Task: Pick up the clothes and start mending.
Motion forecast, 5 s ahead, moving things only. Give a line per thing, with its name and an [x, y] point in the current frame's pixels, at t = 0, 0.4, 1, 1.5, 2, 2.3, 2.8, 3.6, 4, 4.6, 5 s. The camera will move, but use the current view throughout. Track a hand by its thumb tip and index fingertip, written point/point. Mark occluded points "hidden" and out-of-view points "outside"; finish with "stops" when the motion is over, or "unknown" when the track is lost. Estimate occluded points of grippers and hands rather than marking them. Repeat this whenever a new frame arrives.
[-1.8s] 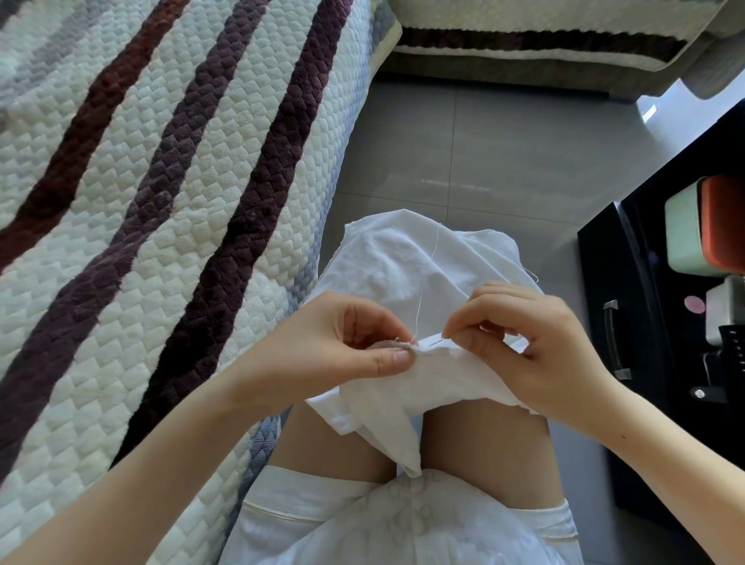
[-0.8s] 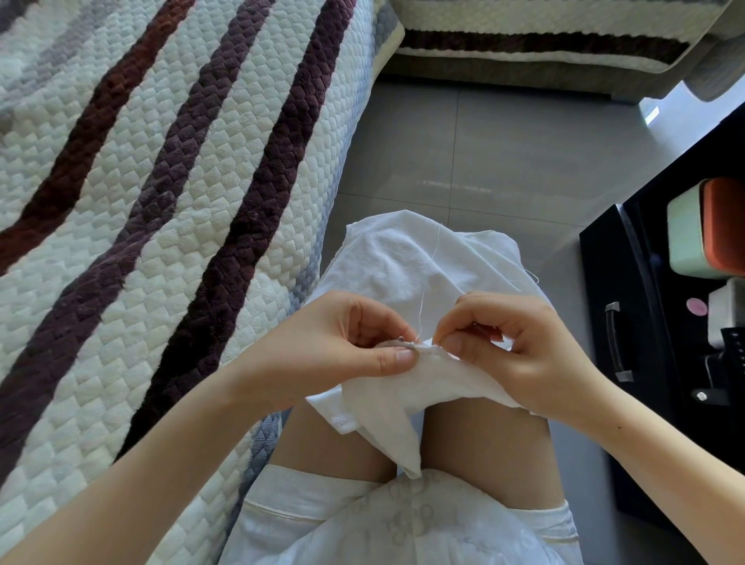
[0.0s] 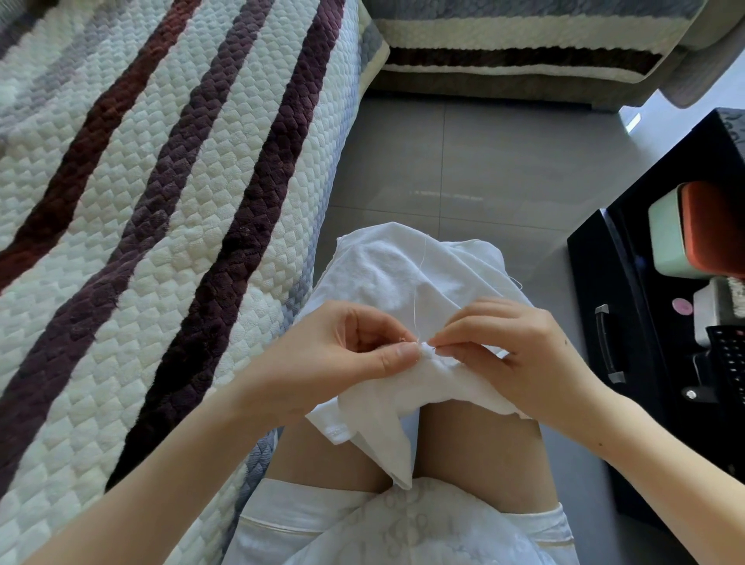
white garment: [413, 326] [416, 347] [415, 366] [436, 341] [443, 340] [443, 340] [443, 340] [449, 343] [435, 334] [429, 337] [426, 337]
sewing needle with white thread: [426, 345] [427, 331] [428, 328] [505, 303] [712, 152] [473, 162] [467, 177] [635, 180] [442, 323] [600, 26] [440, 187]
left hand: [421, 353]/[432, 361] [418, 335]/[424, 335] [434, 329]/[449, 327] [426, 321]/[430, 327] [399, 215]/[392, 222] [517, 78]/[509, 105] [434, 168]/[434, 191] [416, 357]/[416, 358] [419, 356]/[417, 352] [419, 352]/[405, 353] [421, 367]/[408, 360]
right hand: [443, 333]/[428, 342] [441, 340]/[441, 331] [438, 321]/[425, 318] [549, 296]/[534, 302] [722, 138]/[700, 159] [487, 182]/[465, 191] [497, 174]/[485, 171] [632, 175]/[624, 174] [433, 330]/[443, 340] [525, 54]/[524, 83] [439, 174]/[458, 138]

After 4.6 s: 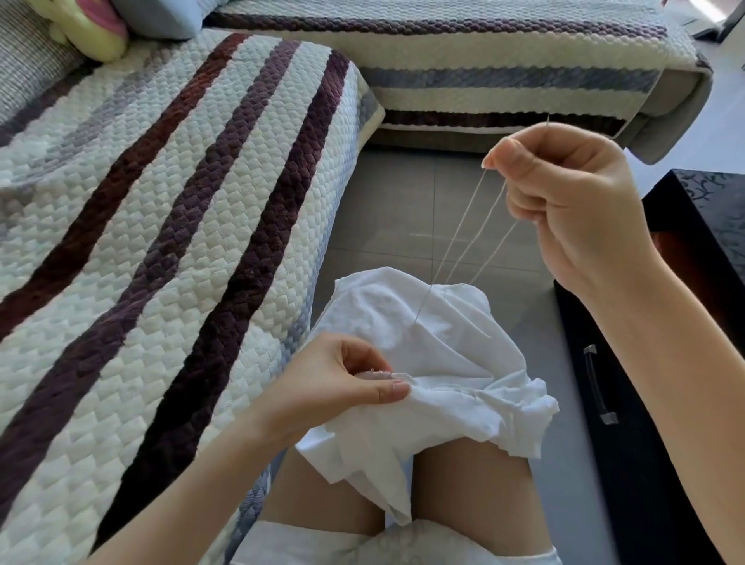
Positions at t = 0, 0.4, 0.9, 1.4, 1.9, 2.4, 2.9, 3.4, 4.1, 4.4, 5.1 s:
white garment: [419, 373] [416, 373] [401, 373] [400, 371] [399, 373] [402, 377] [403, 376] [415, 398] [401, 359] [418, 380] [420, 372]
sewing needle with white thread: [545, 128] [429, 238] [405, 377] [403, 381] [404, 383] [409, 386] [409, 388] [420, 380] [403, 376] [504, 322] [502, 235]
left hand: [411, 388]/[398, 389] [413, 402]/[401, 395] [395, 401]/[398, 394] [393, 398]/[397, 395] [397, 399]/[404, 400] [397, 401]/[406, 404] [401, 405]/[409, 408] [413, 384]/[422, 390] [418, 378]/[427, 388] [414, 367]/[416, 366] [431, 172]/[435, 192]
right hand: [490, 144]/[491, 165] [427, 228]/[444, 198] [419, 365]/[413, 379] [416, 375]/[412, 385] [411, 374]/[407, 385] [416, 378]/[413, 389] [416, 384]/[409, 389] [427, 370]/[411, 353] [422, 375]/[409, 388] [511, 331]/[497, 338] [494, 234]/[489, 245]

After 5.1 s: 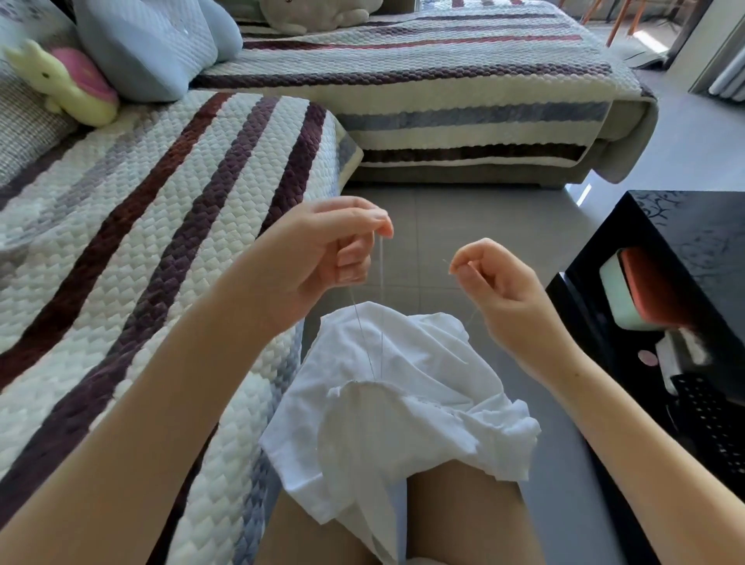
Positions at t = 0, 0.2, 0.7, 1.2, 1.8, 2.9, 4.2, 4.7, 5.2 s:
white garment: [396, 402] [396, 402] [396, 402] [403, 404] [392, 402] [391, 405] [382, 400] [385, 399] [384, 430]
sewing needle with white thread: [456, 270] [402, 287] [479, 270] [623, 245] [416, 382] [412, 282] [395, 415] stops
left hand: [385, 222]/[388, 240] [439, 215]/[430, 242] [416, 321]/[404, 336] [382, 414]/[378, 418] [380, 411]/[380, 415] [402, 441]/[392, 432] [385, 431]/[393, 429] [388, 424]/[398, 431] [402, 416]/[403, 424]
right hand: [455, 267]/[450, 278] [401, 292]/[394, 302] [494, 252]/[470, 262] [599, 249]/[589, 247] [412, 391]/[413, 400] [400, 294]/[410, 254] [400, 413]/[399, 421] [413, 399]/[403, 410] [407, 410]/[394, 400]

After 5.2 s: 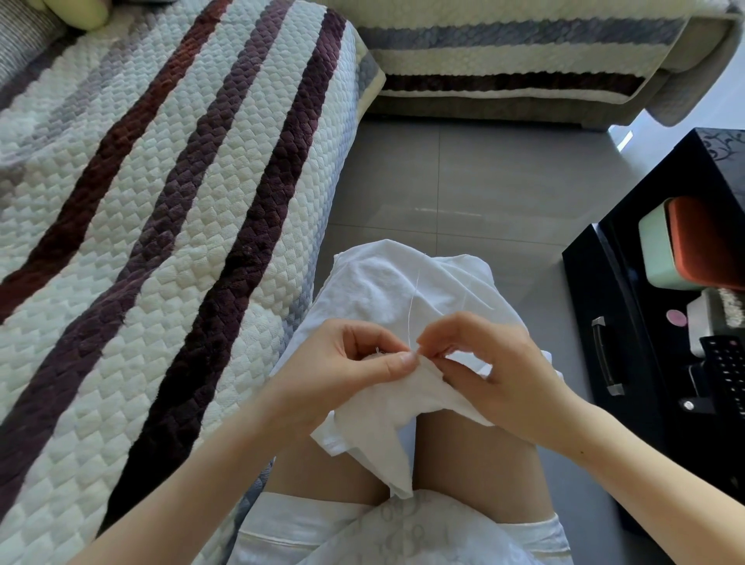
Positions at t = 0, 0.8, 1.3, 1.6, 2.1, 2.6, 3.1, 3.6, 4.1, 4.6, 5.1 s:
white garment: [413, 373] [413, 331] [434, 364] [437, 356] [437, 356] [437, 356] [435, 349] [436, 354] [434, 352] [426, 354] [415, 349]
sewing needle with white thread: [418, 353] [430, 361] [551, 277] [678, 211] [465, 242] [444, 240] [565, 226] [617, 215] [448, 343] [523, 182] [447, 281]
left hand: [427, 360]/[427, 368] [446, 363]/[446, 371] [435, 338]/[439, 342] [398, 300]/[398, 302] [461, 226]/[456, 240] [418, 216]/[428, 237] [421, 376]/[410, 377] [421, 380]/[416, 386] [423, 378]/[418, 381] [428, 400]/[424, 393] [408, 399]/[411, 386]
right hand: [430, 354]/[416, 343] [455, 354]/[440, 367] [560, 277]/[550, 289] [676, 221]/[670, 239] [478, 250]/[465, 254] [449, 257]/[450, 252] [570, 205]/[554, 217] [623, 210]/[613, 210] [439, 348]/[446, 359] [513, 155]/[515, 178] [444, 293]/[441, 287]

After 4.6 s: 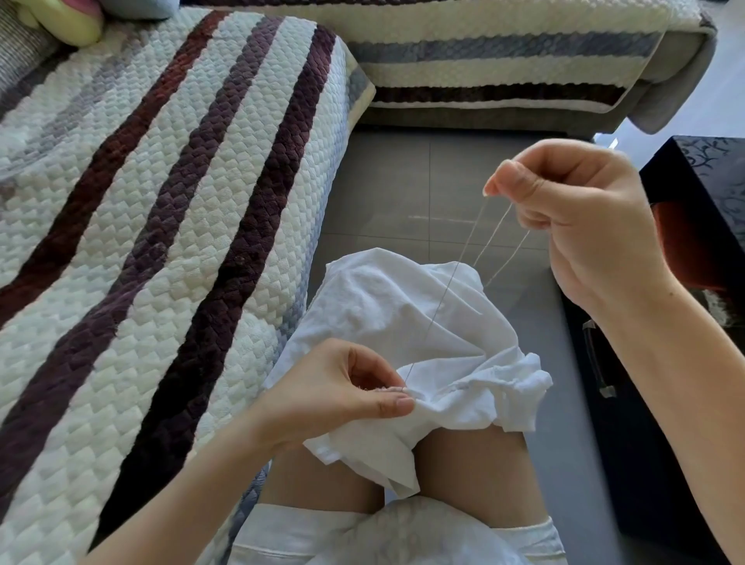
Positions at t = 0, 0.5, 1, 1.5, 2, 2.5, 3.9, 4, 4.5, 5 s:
white garment: [413, 359] [403, 355] [396, 353] [394, 354] [402, 348] [402, 348] [413, 358] [413, 358] [413, 358] [420, 352]
sewing needle with white thread: [503, 192] [436, 288] [401, 380] [397, 380] [404, 374] [412, 364] [515, 236] [443, 258] [456, 270] [558, 192]
left hand: [419, 405]/[414, 399] [399, 404]/[402, 392] [399, 399]/[395, 388] [399, 401]/[401, 392] [408, 382]/[412, 389] [408, 368]/[415, 371] [404, 213]/[419, 228] [436, 208]/[452, 228] [416, 266]/[423, 281] [418, 358]/[397, 366]
right hand: [493, 166]/[495, 188] [433, 300]/[430, 294] [413, 363]/[408, 378] [406, 373]/[405, 385] [420, 364]/[401, 371] [415, 371]/[408, 354] [515, 241]/[509, 245] [447, 263]/[437, 270] [473, 255]/[457, 234] [547, 209]/[537, 223]

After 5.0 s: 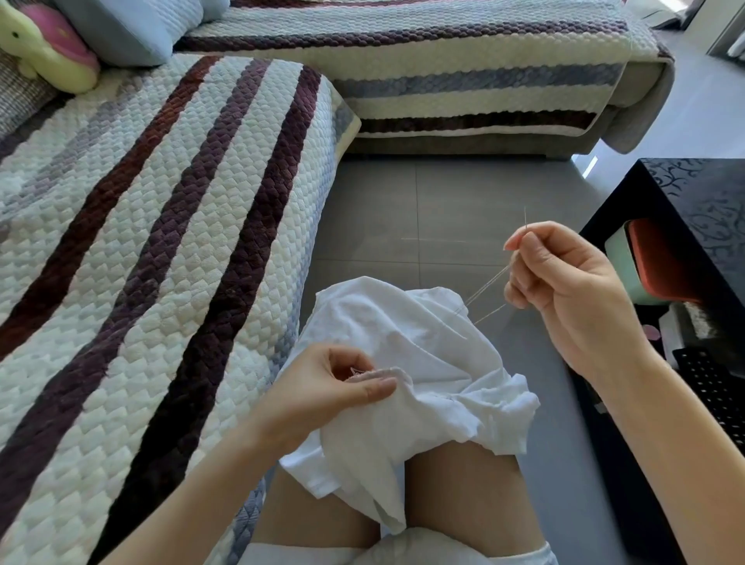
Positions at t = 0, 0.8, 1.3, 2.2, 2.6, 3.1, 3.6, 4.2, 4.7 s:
sewing needle with white thread: [525, 224] [420, 355] [447, 294] [493, 260] [485, 322] [427, 368] [486, 326] [510, 290] [533, 316]
left hand: [403, 387]/[384, 394] [395, 392]/[382, 392] [392, 393]/[394, 394] [387, 374]/[394, 393] [396, 375]/[398, 396] [400, 400]/[407, 406] [402, 412]/[394, 422] [397, 368]/[410, 391] [358, 357]/[383, 375]
right hand: [517, 239]/[507, 253] [409, 361]/[398, 348] [428, 296]/[440, 306] [480, 269]/[485, 293] [471, 298]/[469, 275] [424, 363]/[443, 381] [492, 322]/[496, 337] [499, 285]/[526, 325] [526, 308]/[550, 333]

